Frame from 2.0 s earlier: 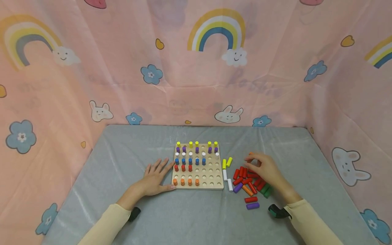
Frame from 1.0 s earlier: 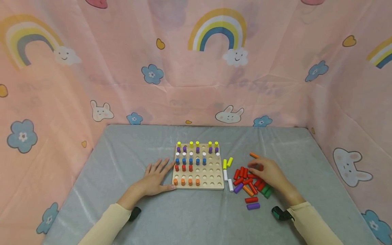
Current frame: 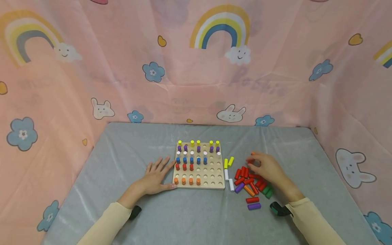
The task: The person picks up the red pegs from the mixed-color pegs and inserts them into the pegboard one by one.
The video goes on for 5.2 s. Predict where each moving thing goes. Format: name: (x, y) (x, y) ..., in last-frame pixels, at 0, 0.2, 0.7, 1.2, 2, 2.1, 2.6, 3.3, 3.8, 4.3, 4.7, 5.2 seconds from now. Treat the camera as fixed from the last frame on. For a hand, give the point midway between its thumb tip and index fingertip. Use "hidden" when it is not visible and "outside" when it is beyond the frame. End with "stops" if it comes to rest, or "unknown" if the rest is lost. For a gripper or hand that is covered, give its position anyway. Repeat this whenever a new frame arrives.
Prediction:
red peg: (251, 162) (248, 161) (242, 159) (232, 161) (221, 162) (220, 162) (213, 165) (207, 164) (202, 164) (199, 166) stops
right hand: (252, 163) (250, 163) (243, 161) (234, 162) (223, 163) (222, 163) (216, 165) (209, 165) (206, 165) (202, 166) stops

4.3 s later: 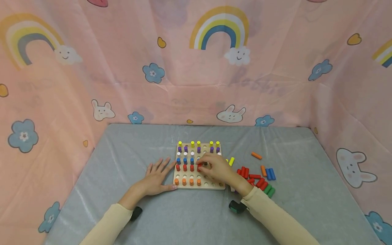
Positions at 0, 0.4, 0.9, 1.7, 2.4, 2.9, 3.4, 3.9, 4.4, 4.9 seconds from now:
right hand: (202, 166) (202, 166) (202, 166) (203, 167) (221, 166) (235, 170) (240, 171) (242, 173) (238, 176) (235, 176)

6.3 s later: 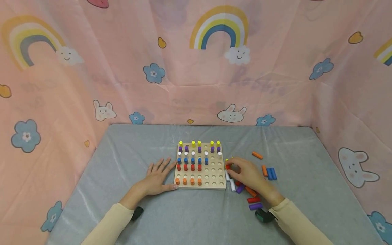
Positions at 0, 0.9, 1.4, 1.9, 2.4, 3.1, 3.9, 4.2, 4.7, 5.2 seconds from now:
red peg: (228, 167) (222, 166) (218, 166) (216, 165) (213, 164) (209, 164) (207, 165) stops
right hand: (231, 168) (225, 165) (222, 165) (219, 165) (215, 164) (212, 165) (210, 166) (210, 166) (210, 167) (213, 166)

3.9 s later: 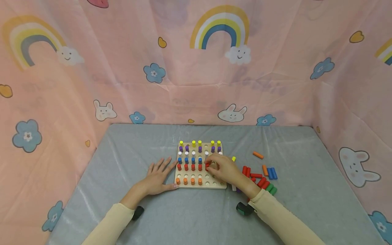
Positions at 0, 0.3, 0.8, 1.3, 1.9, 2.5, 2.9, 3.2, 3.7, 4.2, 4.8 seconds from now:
right hand: (211, 166) (210, 166) (210, 167) (214, 166) (227, 167) (243, 166) (248, 167) (249, 168) (248, 170) (246, 172) (242, 174)

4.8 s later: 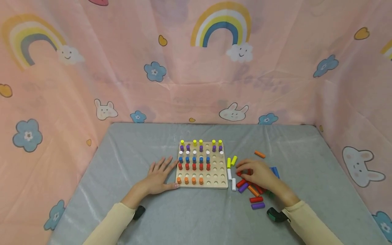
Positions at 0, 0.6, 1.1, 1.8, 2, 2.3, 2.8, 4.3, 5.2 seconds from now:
red peg: (239, 173) (239, 172) (237, 171) (236, 165) (235, 164) (232, 164) (228, 163) (216, 165) (216, 167)
right hand: (244, 174) (240, 173) (239, 171) (238, 166) (236, 166) (234, 165) (229, 164) (219, 165) (222, 165)

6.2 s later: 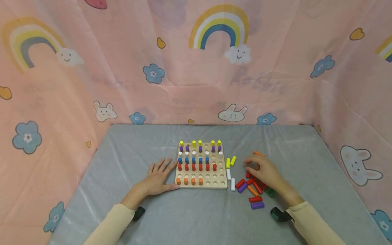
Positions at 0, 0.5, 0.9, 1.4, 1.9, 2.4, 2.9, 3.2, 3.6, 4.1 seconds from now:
red peg: (248, 174) (248, 173) (244, 173) (240, 172) (238, 171) (236, 168) (235, 166) (233, 164) (229, 164) (224, 164)
right hand: (249, 165) (252, 171) (248, 173) (242, 174) (239, 172) (237, 170) (236, 167) (235, 166) (231, 165) (227, 165)

